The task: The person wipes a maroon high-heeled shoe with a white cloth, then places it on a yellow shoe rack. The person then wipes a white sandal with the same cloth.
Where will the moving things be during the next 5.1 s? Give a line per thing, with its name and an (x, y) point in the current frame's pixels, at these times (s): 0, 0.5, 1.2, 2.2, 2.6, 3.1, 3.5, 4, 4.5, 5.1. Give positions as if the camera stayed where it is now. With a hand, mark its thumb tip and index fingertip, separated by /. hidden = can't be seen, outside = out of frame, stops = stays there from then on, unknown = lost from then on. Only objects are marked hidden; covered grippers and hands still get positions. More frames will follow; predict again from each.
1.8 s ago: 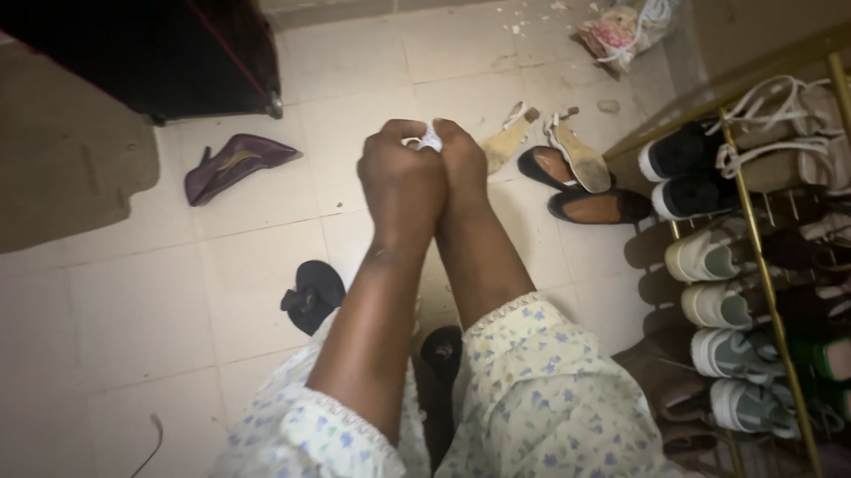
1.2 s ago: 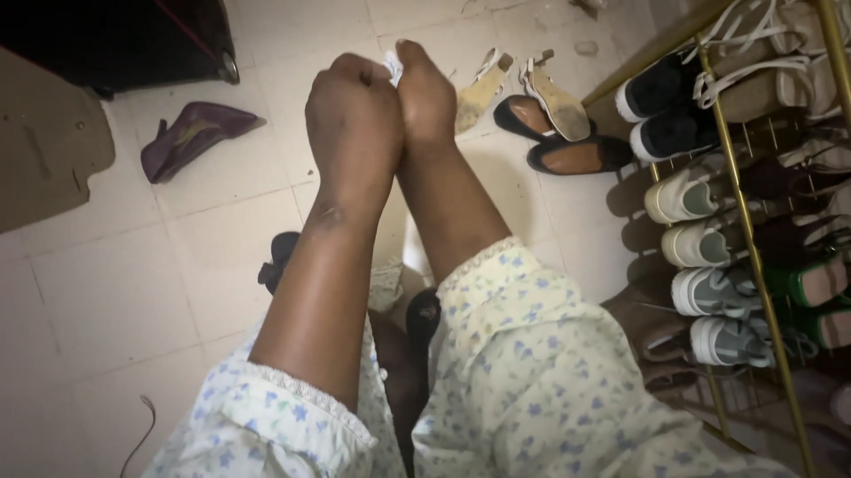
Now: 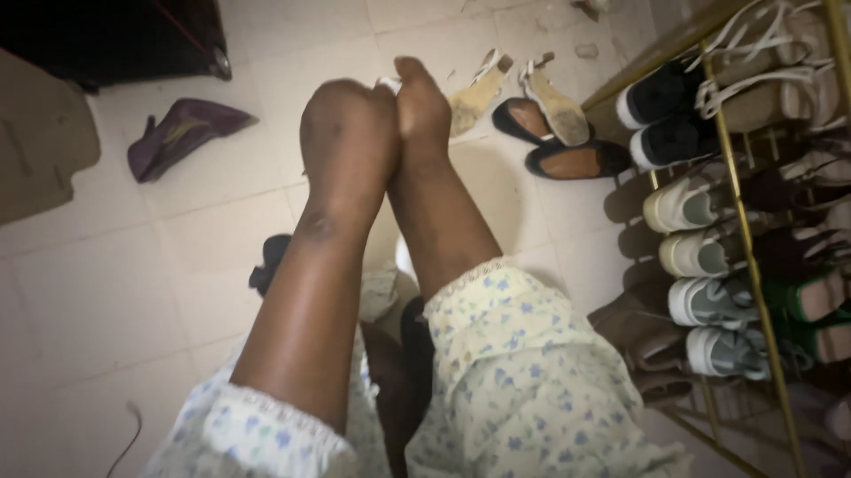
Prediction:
white cloth: (390, 85) (386, 92) (391, 96) (398, 101) (403, 100) (441, 128) (471, 104) (521, 132) (524, 111) hidden
white heeled sandal: (479, 94) (479, 94) (479, 94) (479, 94) (479, 94) (479, 94) (479, 94) (479, 94) (479, 94) (459, 90)
left hand: (383, 94)/(378, 128) (379, 107)/(374, 136) (385, 107)/(385, 143) (395, 105)/(397, 143) (398, 107)/(401, 139) (384, 91)/(398, 97) (428, 99)/(438, 107) (386, 72)/(424, 76) (376, 39)/(426, 48) (351, 35)/(406, 42)
right hand: (401, 68)/(385, 78) (402, 61)/(383, 85) (405, 72)/(385, 89) (411, 74)/(394, 92) (413, 74)/(398, 97) (472, 59)/(463, 79) (488, 52)/(485, 71) (522, 95)/(535, 98) (518, 80)/(520, 70) (481, 77)/(477, 73)

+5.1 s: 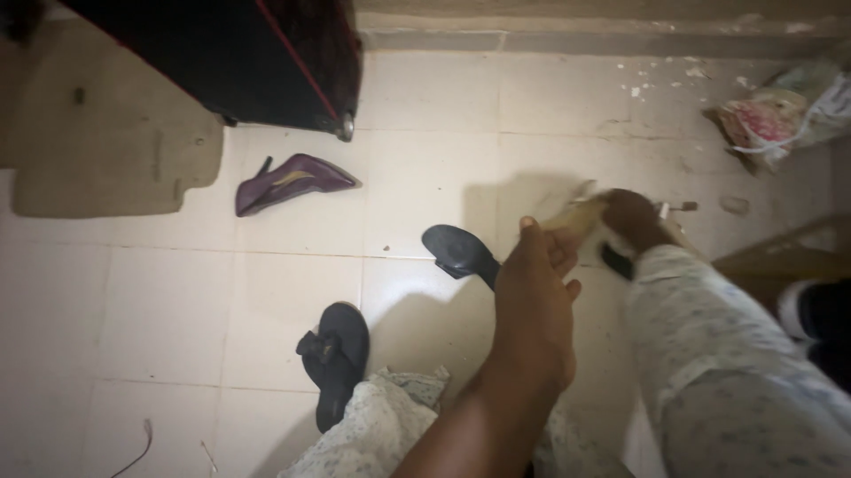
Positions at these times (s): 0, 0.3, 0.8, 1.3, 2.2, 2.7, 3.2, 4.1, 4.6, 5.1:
white cloth: hidden hidden hidden hidden outside (657, 414) (598, 334) (539, 303) (549, 308) (537, 283)
white heeled sandal: (674, 223) (669, 229) (662, 238) (655, 257) (651, 311) (672, 229) (580, 213) (528, 175) (532, 212) (505, 204)
white heeled sandal: (577, 218) (465, 320) stops
left hand: (521, 226)/(574, 232) (527, 226)/(578, 237) (536, 222)/(584, 232) (528, 217)/(578, 230) (688, 378)/(701, 376) (645, 417)/(617, 338) (578, 384)/(527, 273) (502, 254)/(501, 251) (531, 262)/(529, 263) (495, 251)/(511, 251)
right hand: (601, 204)/(596, 196) (618, 193)/(615, 191) (651, 213)/(656, 204) (603, 225)/(609, 220) outside/(744, 454) (754, 445)/(817, 428) (580, 330)/(579, 302) (553, 285)/(530, 266) (599, 275)/(564, 264) (605, 266)/(563, 261)

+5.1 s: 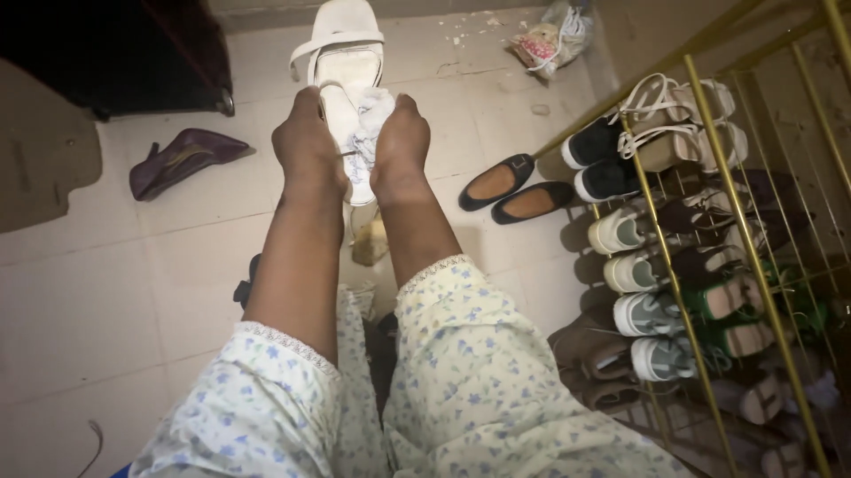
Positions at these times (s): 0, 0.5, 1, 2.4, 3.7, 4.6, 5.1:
white cloth: (368, 126) (376, 122) (397, 122) (373, 126) (350, 131) (337, 126) (343, 134)
white heeled sandal: (346, 90) (362, 92) (381, 87) (361, 83) (338, 87) (325, 88) (326, 85)
left hand: (315, 88)/(334, 96) (353, 115)/(350, 102) (372, 123)/(374, 97) (337, 108)/(343, 106) (318, 125)/(331, 101) (327, 127)/(328, 110) (338, 130)/(337, 103)
right hand: (404, 98)/(381, 106) (399, 98)/(387, 101) (419, 94)/(403, 93) (416, 113)/(399, 107) (378, 113)/(362, 109) (350, 111)/(334, 83) (351, 114)/(341, 78)

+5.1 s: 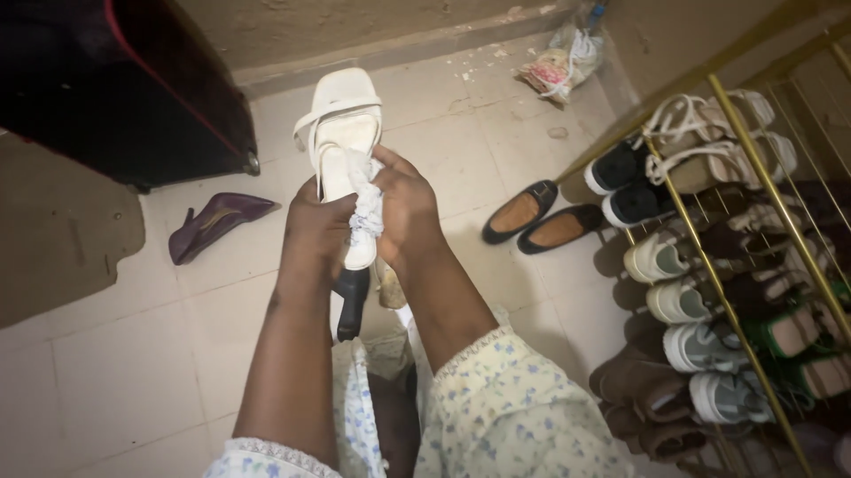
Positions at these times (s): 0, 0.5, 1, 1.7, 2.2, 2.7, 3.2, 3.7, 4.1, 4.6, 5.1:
white cloth: (366, 197) (362, 187) (381, 148) (381, 148) (433, 123) (397, 171) (411, 141) (412, 133) (399, 138) (393, 145) (371, 128)
white heeled sandal: (346, 153) (337, 154) (349, 135) (369, 128) (381, 132) (364, 137) (375, 153) (380, 152) (372, 150) (371, 150) (327, 142)
left hand: (361, 194)/(357, 167) (362, 192)/(362, 179) (377, 186)/(372, 165) (392, 192)/(359, 163) (391, 212)/(352, 153) (390, 202)/(348, 148) (392, 196)/(389, 163) (391, 189)/(399, 172) (387, 186)/(392, 171) (386, 183)/(394, 175) (332, 166)/(350, 157)
right hand: (373, 178)/(359, 144) (379, 172)/(375, 139) (371, 159)/(375, 156) (370, 167)/(391, 142) (422, 137)/(442, 118) (400, 163)/(402, 155) (407, 143)/(415, 124) (409, 138)/(420, 118) (397, 144)/(398, 131) (399, 150)/(397, 137) (377, 141)/(381, 117)

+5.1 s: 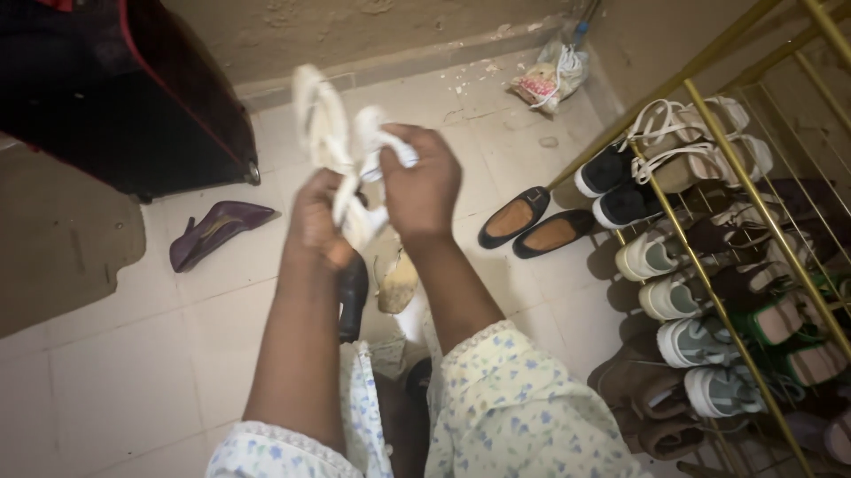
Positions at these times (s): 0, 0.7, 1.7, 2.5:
white cloth: (379, 138) (361, 164) (338, 160) (323, 162)
white heeled sandal: (335, 153) (309, 141) (305, 171) (297, 195)
left hand: (340, 175)/(357, 168) (319, 161)/(328, 158) (290, 170)/(307, 156) (263, 189)/(297, 162)
right hand: (385, 150)/(388, 128) (371, 175)/(368, 158) (349, 175)/(342, 152) (329, 178)/(323, 160)

